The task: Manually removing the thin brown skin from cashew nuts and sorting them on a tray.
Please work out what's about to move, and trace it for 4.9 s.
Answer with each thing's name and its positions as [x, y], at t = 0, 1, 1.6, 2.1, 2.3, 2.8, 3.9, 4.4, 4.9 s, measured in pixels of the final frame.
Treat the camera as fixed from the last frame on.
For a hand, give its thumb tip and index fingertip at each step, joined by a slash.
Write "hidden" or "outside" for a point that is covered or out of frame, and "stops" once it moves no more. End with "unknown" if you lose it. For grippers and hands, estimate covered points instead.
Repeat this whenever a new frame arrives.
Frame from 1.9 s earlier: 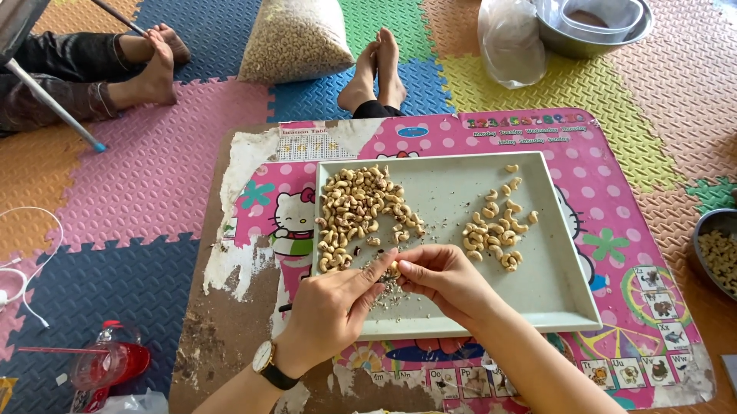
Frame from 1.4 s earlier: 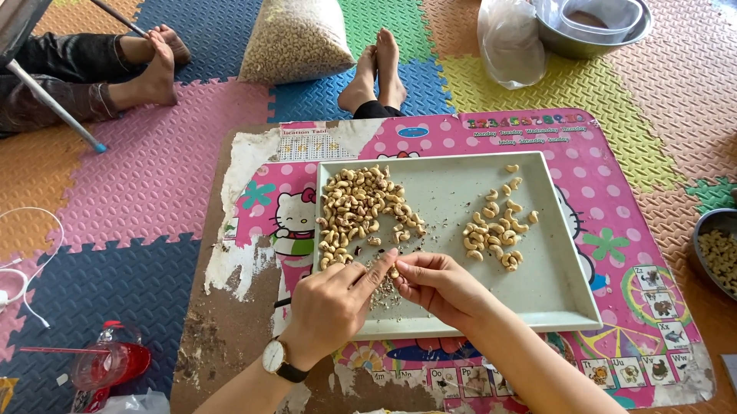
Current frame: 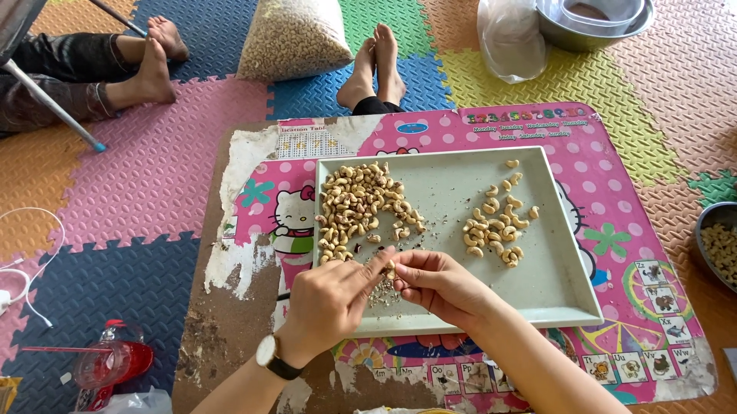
small black-handled knife: [364, 268] [363, 269] [366, 280] [346, 278] [344, 276] [348, 274] hidden [280, 167] [307, 205]
left hand: [370, 278]/[389, 247] [363, 280]/[386, 247] [367, 280]/[388, 248] [364, 272]/[377, 245] [366, 269]/[363, 272] [369, 268]/[360, 271] [334, 242]/[336, 238] [289, 181]/[289, 179] [326, 212]/[327, 216]
right hand: [402, 269]/[391, 263] [405, 268]/[393, 259] [407, 267]/[389, 260] [402, 275]/[389, 260] [395, 280]/[385, 257] [395, 282]/[386, 252] [389, 232]/[376, 223] [365, 230]/[361, 225] [365, 237]/[362, 232]

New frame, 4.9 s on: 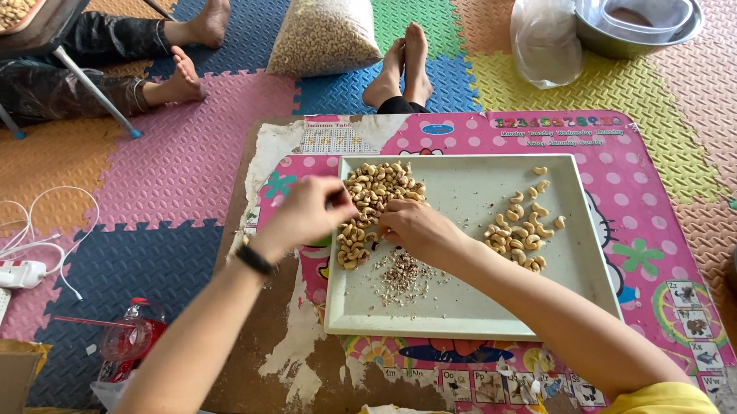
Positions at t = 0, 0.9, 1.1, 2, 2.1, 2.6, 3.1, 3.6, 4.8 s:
small black-handled knife: [330, 202] [388, 281] [387, 280] [381, 275] [380, 275] [380, 273] [375, 282] [382, 278] hidden
left hand: [349, 210]/[350, 214] [399, 282]/[419, 245] [394, 289]/[421, 256] [389, 277]/[413, 253] [392, 288]/[414, 254] [388, 272]/[414, 250] [392, 285]/[408, 247] [390, 281]/[407, 245] [396, 291]/[414, 258]
right hand: [386, 238]/[383, 233] [435, 266]/[416, 250] [431, 270]/[415, 260] [432, 265]/[419, 258] [432, 267]/[417, 258] [429, 267]/[416, 259] [431, 267]/[422, 252] [423, 273]/[416, 248] [425, 272]/[422, 253]

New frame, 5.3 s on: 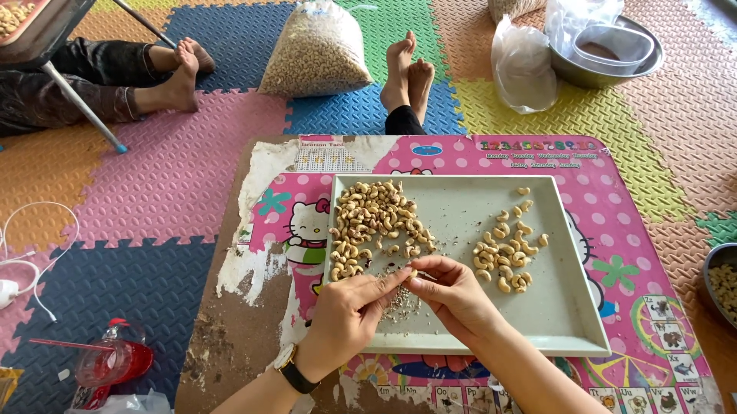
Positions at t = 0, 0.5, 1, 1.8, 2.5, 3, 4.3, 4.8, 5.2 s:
small black-handled knife: hidden [359, 299] [381, 287] [361, 286] [359, 291] [357, 293] hidden [372, 278] [374, 279]
left hand: [387, 300]/[412, 270] [385, 290]/[402, 263] [384, 297]/[414, 270] [379, 281]/[373, 276] [380, 283]/[364, 287] [376, 285]/[365, 291] [378, 278]/[389, 261] [373, 288]/[398, 250] [373, 288]/[401, 254]
right hand: [418, 284]/[416, 265] [411, 289]/[409, 265] [415, 289]/[411, 268] [471, 247]/[464, 232] [376, 245]/[369, 240] [381, 247]/[380, 244] [414, 272]/[405, 254] [410, 285]/[405, 260] [412, 283]/[404, 265]

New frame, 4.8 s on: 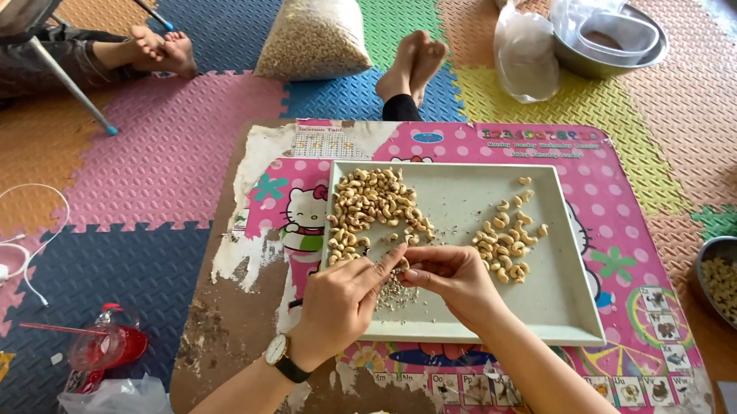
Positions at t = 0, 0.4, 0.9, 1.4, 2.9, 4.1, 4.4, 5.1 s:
small black-handled knife: [373, 271] [375, 272] [377, 280] [378, 276] [372, 288] hidden hidden [374, 277]
left hand: [373, 281]/[400, 243] [373, 281]/[404, 248] [382, 283]/[406, 248] [377, 283]/[404, 252] [386, 287]/[409, 252] [383, 281]/[409, 253] [379, 284]/[409, 257] [385, 281]/[402, 250]

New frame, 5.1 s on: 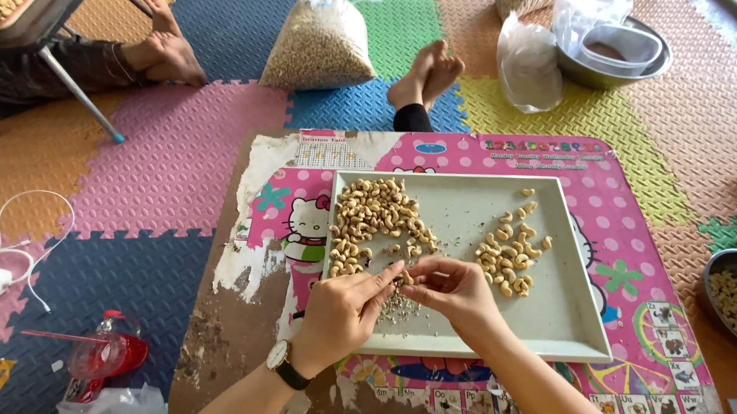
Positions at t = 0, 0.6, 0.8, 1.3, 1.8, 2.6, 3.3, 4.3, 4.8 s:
right hand: [410, 294]/[411, 272] [409, 296]/[413, 287] [409, 297]/[412, 286] [405, 300]/[409, 289] [419, 272]/[409, 273] [417, 276]/[416, 277] stops

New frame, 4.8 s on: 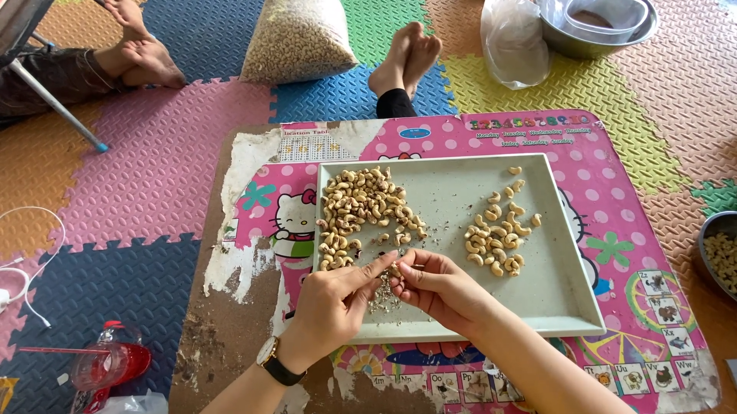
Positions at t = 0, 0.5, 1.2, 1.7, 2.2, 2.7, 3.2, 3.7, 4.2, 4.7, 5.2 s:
small black-handled knife: [359, 289] [364, 277] [358, 278] [356, 275] [343, 263] [345, 262] [351, 285] [366, 289] [368, 279] [370, 284] [361, 279]
left hand: [371, 289]/[396, 253] [373, 282]/[396, 251] [366, 273]/[389, 246] [365, 272]/[349, 285] [353, 258]/[349, 264] [356, 265]/[348, 255] [374, 286]/[377, 246] [381, 292]/[398, 253] [370, 292]/[392, 254] [378, 289]/[395, 250] [366, 282]/[390, 253]
right hand: [405, 268]/[400, 268] [406, 269]/[400, 268] [405, 269]/[399, 270] [394, 280]/[388, 279] [472, 232]/[464, 218] [374, 225]/[373, 221] [412, 265]/[395, 256] [412, 268]/[399, 263] [409, 267]/[398, 266] [409, 268]/[394, 261] [408, 268]/[393, 262]

